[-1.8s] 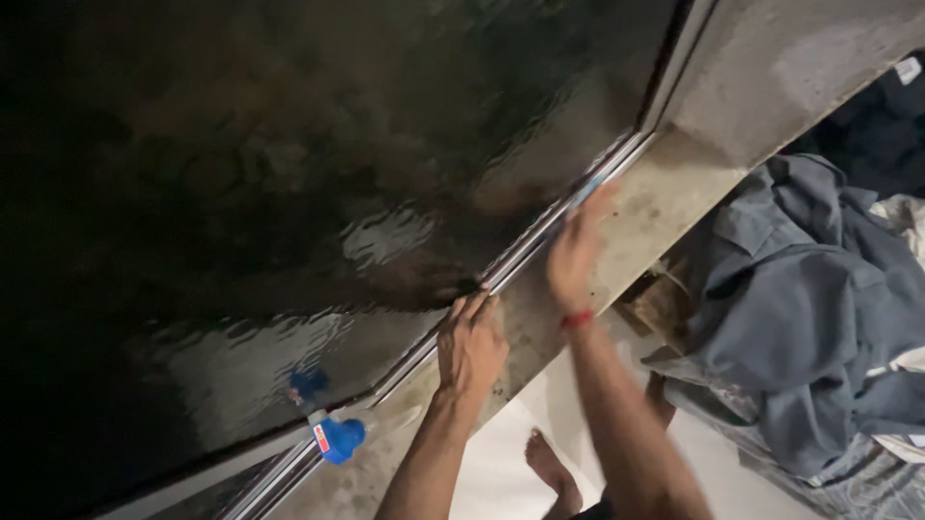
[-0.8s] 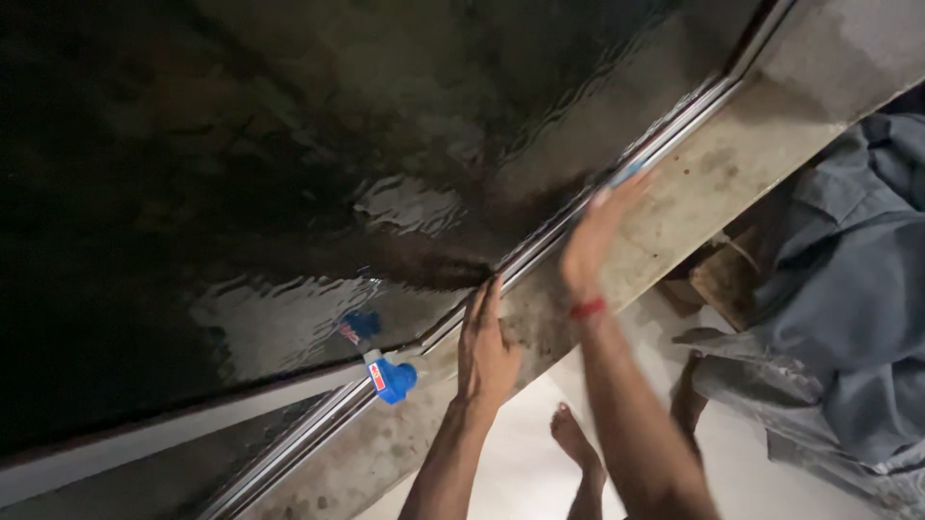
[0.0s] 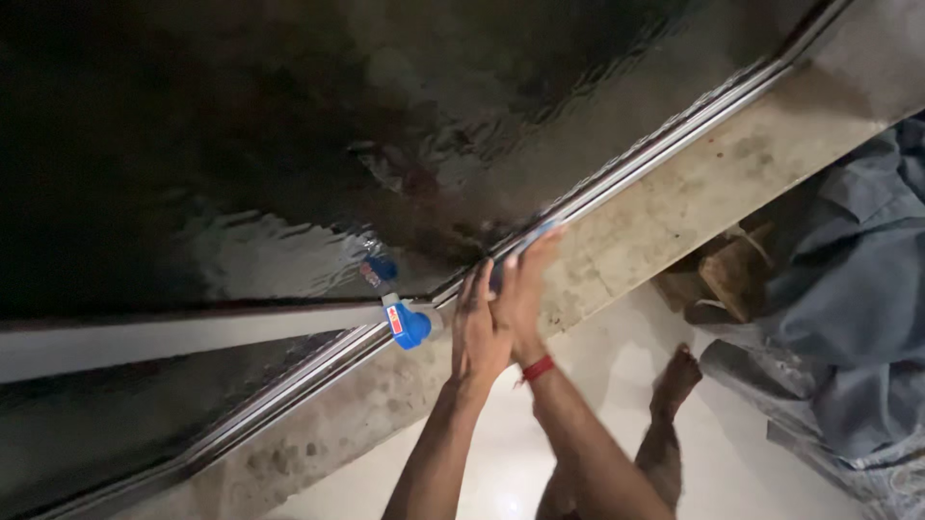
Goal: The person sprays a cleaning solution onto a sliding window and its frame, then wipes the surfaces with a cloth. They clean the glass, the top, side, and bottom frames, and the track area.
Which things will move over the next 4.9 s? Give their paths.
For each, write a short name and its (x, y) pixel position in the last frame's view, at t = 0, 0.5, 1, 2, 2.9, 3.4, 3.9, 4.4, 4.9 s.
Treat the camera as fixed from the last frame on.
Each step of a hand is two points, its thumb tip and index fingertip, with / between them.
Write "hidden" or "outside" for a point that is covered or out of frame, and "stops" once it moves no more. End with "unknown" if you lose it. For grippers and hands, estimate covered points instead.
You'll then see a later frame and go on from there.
blue and white checked cloth: (532, 238) (618, 182) (539, 234) (556, 236) outside (920, 49) outside outside hidden
left hand: (496, 300)/(486, 260) (489, 301)/(475, 269) (472, 297)/(456, 273) (489, 315)/(460, 289) (901, 163)/(861, 95) outside outside unknown
right hand: (516, 258)/(555, 227) (589, 191)/(637, 175) (529, 252)/(562, 214) (532, 270)/(562, 231) outside outside outside outside unknown

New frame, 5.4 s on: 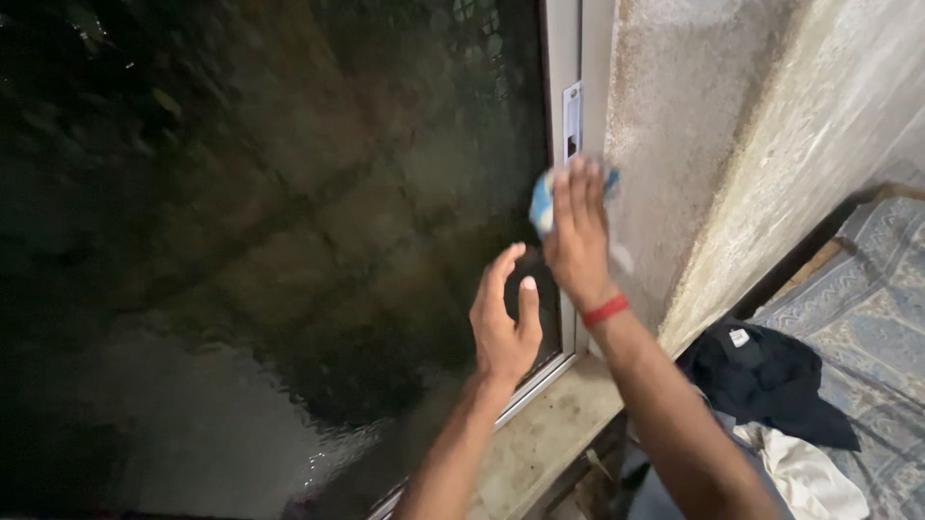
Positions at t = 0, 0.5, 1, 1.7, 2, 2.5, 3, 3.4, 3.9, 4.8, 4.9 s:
blue and white checked cloth: (564, 196) (580, 205) (604, 145) (618, 152) (626, 95) (618, 154) (620, 162) (627, 126) (619, 136) (608, 151) (606, 150)
left hand: (529, 280)/(516, 248) (565, 257)/(557, 220) (570, 226)/(560, 184) (629, 171)/(587, 87) (621, 166)/(581, 85) (617, 158)/(579, 81) (610, 170)/(574, 95) (613, 175)/(575, 101) (609, 178)/(576, 104) (601, 186)/(580, 115) (593, 200)/(579, 115)
right hand: (559, 228)/(566, 187) (574, 241)/(588, 200) (564, 189)/(607, 131) (581, 187)/(601, 140) (620, 125)/(627, 59) (600, 176)/(604, 136) (603, 174)/(614, 126) (622, 135)/(633, 85) (609, 131)/(629, 78) (604, 170)/(612, 113) (603, 168)/(612, 112)

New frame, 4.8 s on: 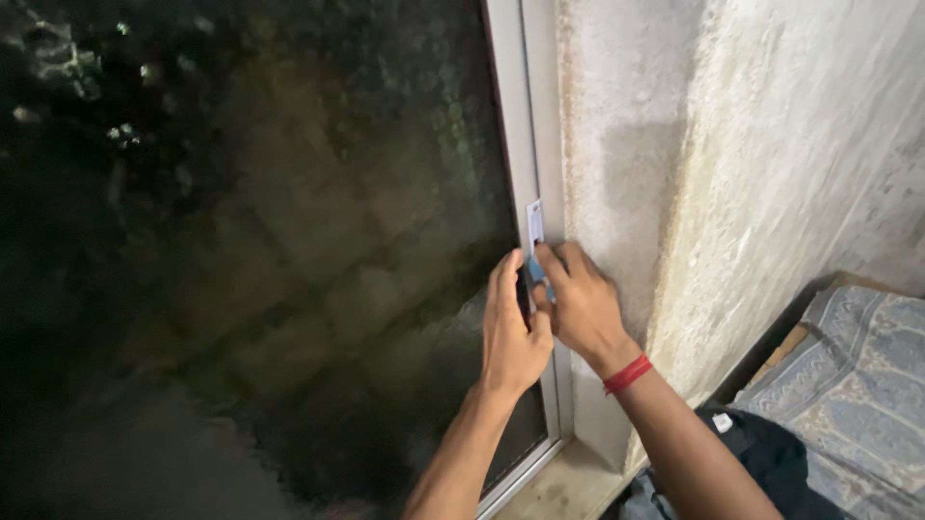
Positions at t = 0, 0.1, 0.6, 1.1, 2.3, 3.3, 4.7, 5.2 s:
blue and white checked cloth: (541, 274) (539, 274) (549, 262) (553, 237) (548, 203) (553, 49) (551, 80) outside
left hand: (537, 300)/(515, 252) (533, 311)/(514, 252) (541, 305)/(523, 245) (517, 294)/(501, 237) (531, 261)/(508, 196) (535, 210)/(505, 135) (543, 167)/(512, 83) (538, 142)/(506, 51)
right hand: (540, 288)/(539, 249) (539, 286)/(538, 249) (548, 275)/(557, 246) (539, 256)/(552, 221) (544, 218)/(547, 174) (544, 84)/(558, 27) (546, 100)/(542, 57) (530, 3)/outside

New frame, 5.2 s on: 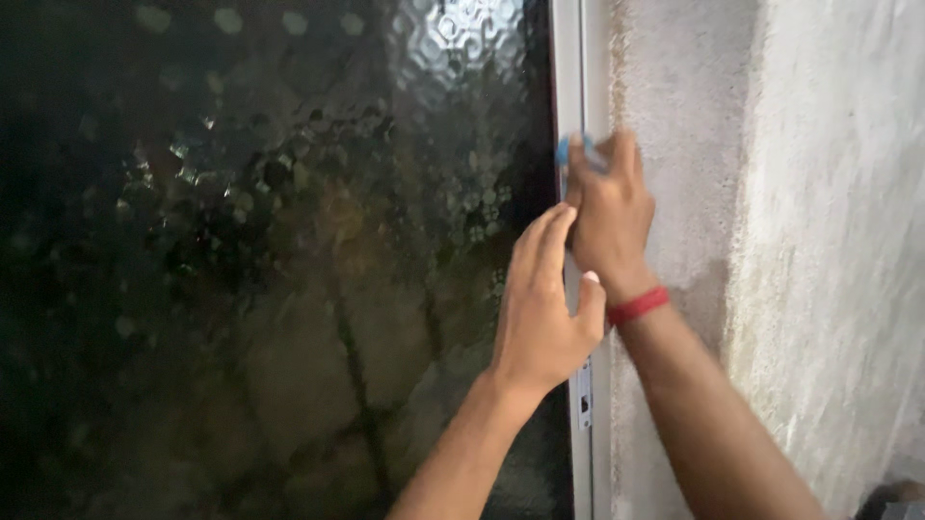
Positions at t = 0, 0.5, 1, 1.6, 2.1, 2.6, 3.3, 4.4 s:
blue and white checked cloth: (577, 153) (578, 145) (591, 226) (594, 184) (606, 61) (615, 20) (612, 27) outside
left hand: (588, 278)/(562, 210) (578, 257)/(550, 193) (578, 241)/(555, 178) (600, 195)/(587, 125) (592, 175)/(583, 103) (611, 147)/(605, 76) (576, 88)/(584, 20) outside
right hand: (573, 176)/(571, 144) (575, 169)/(575, 134) (582, 245)/(588, 205) (598, 213)/(595, 174) (604, 76)/(606, 49) (612, 27)/(613, 13) (614, 43)/(611, 29) (598, 37)/outside

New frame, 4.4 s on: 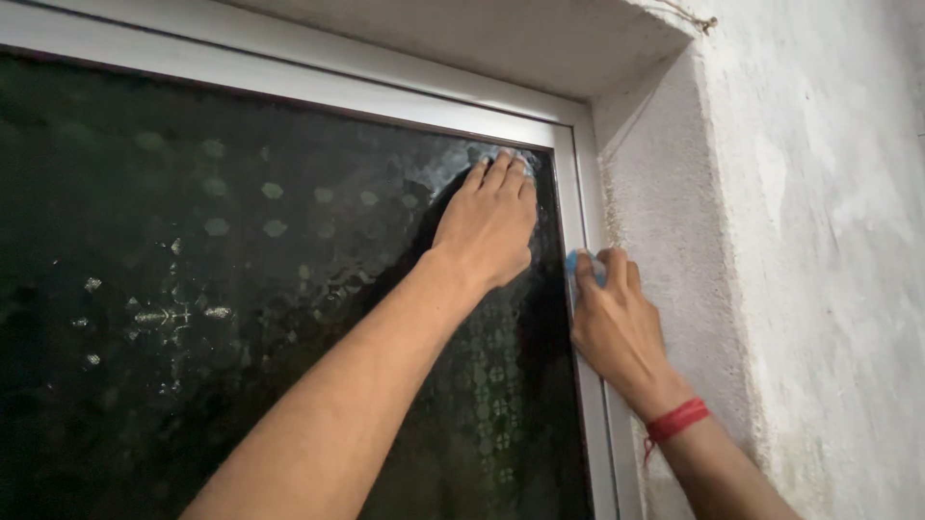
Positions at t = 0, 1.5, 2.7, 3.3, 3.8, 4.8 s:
blue and white checked cloth: (582, 264) (570, 179) (539, 145) (496, 135) (529, 154) (459, 147)
left hand: (511, 230)/(522, 175) (489, 209)/(498, 184) (419, 178)/(436, 145) (414, 153)/(433, 121) (402, 148)/(426, 106) (325, 126)/(329, 74)
right hand: (586, 295)/(580, 255) (574, 190)/(566, 174) (549, 146)/(549, 131) (506, 124)/(501, 114) (544, 129)/(539, 118) (468, 122)/(467, 112)

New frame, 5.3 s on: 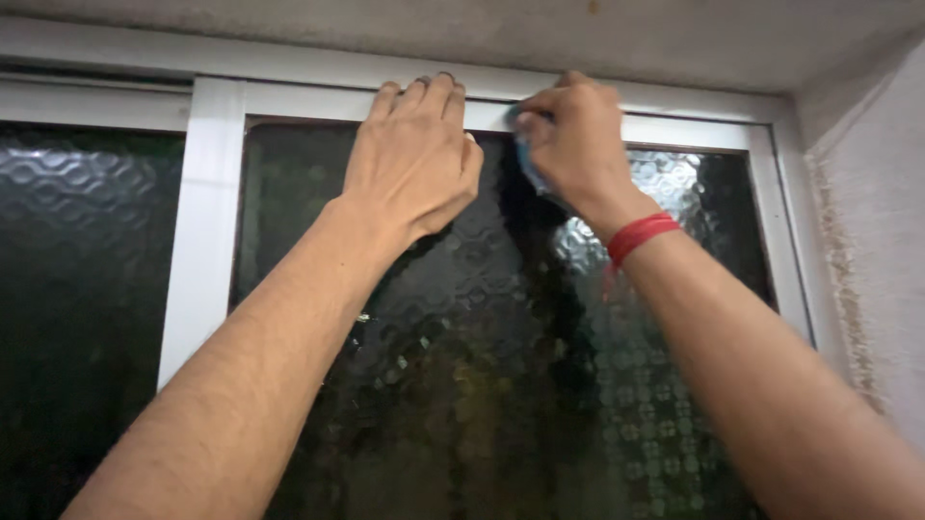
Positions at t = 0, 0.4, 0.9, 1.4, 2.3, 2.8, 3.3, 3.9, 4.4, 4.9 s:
blue and white checked cloth: (526, 147) (694, 155) (573, 149) (601, 147) (518, 137) (456, 120) (485, 130) (451, 142) (464, 146) (452, 127)
left hand: (465, 143)/(450, 92) (502, 140)/(471, 96) (540, 114)/(518, 100) (448, 120)/(431, 87) (420, 115)/(416, 91) (385, 140)/(408, 91) (464, 133)/(457, 80) (428, 174)/(445, 95) (451, 192)/(449, 123) (449, 151)/(434, 155)
right hand: (533, 121)/(532, 110) (708, 121)/(698, 114) (581, 131)/(577, 118) (609, 117)/(602, 110) (529, 117)/(526, 114) (456, 102)/(458, 92) (471, 118)/(476, 83) (452, 160)/(472, 86) (465, 191)/(477, 116) (455, 184)/(456, 105)

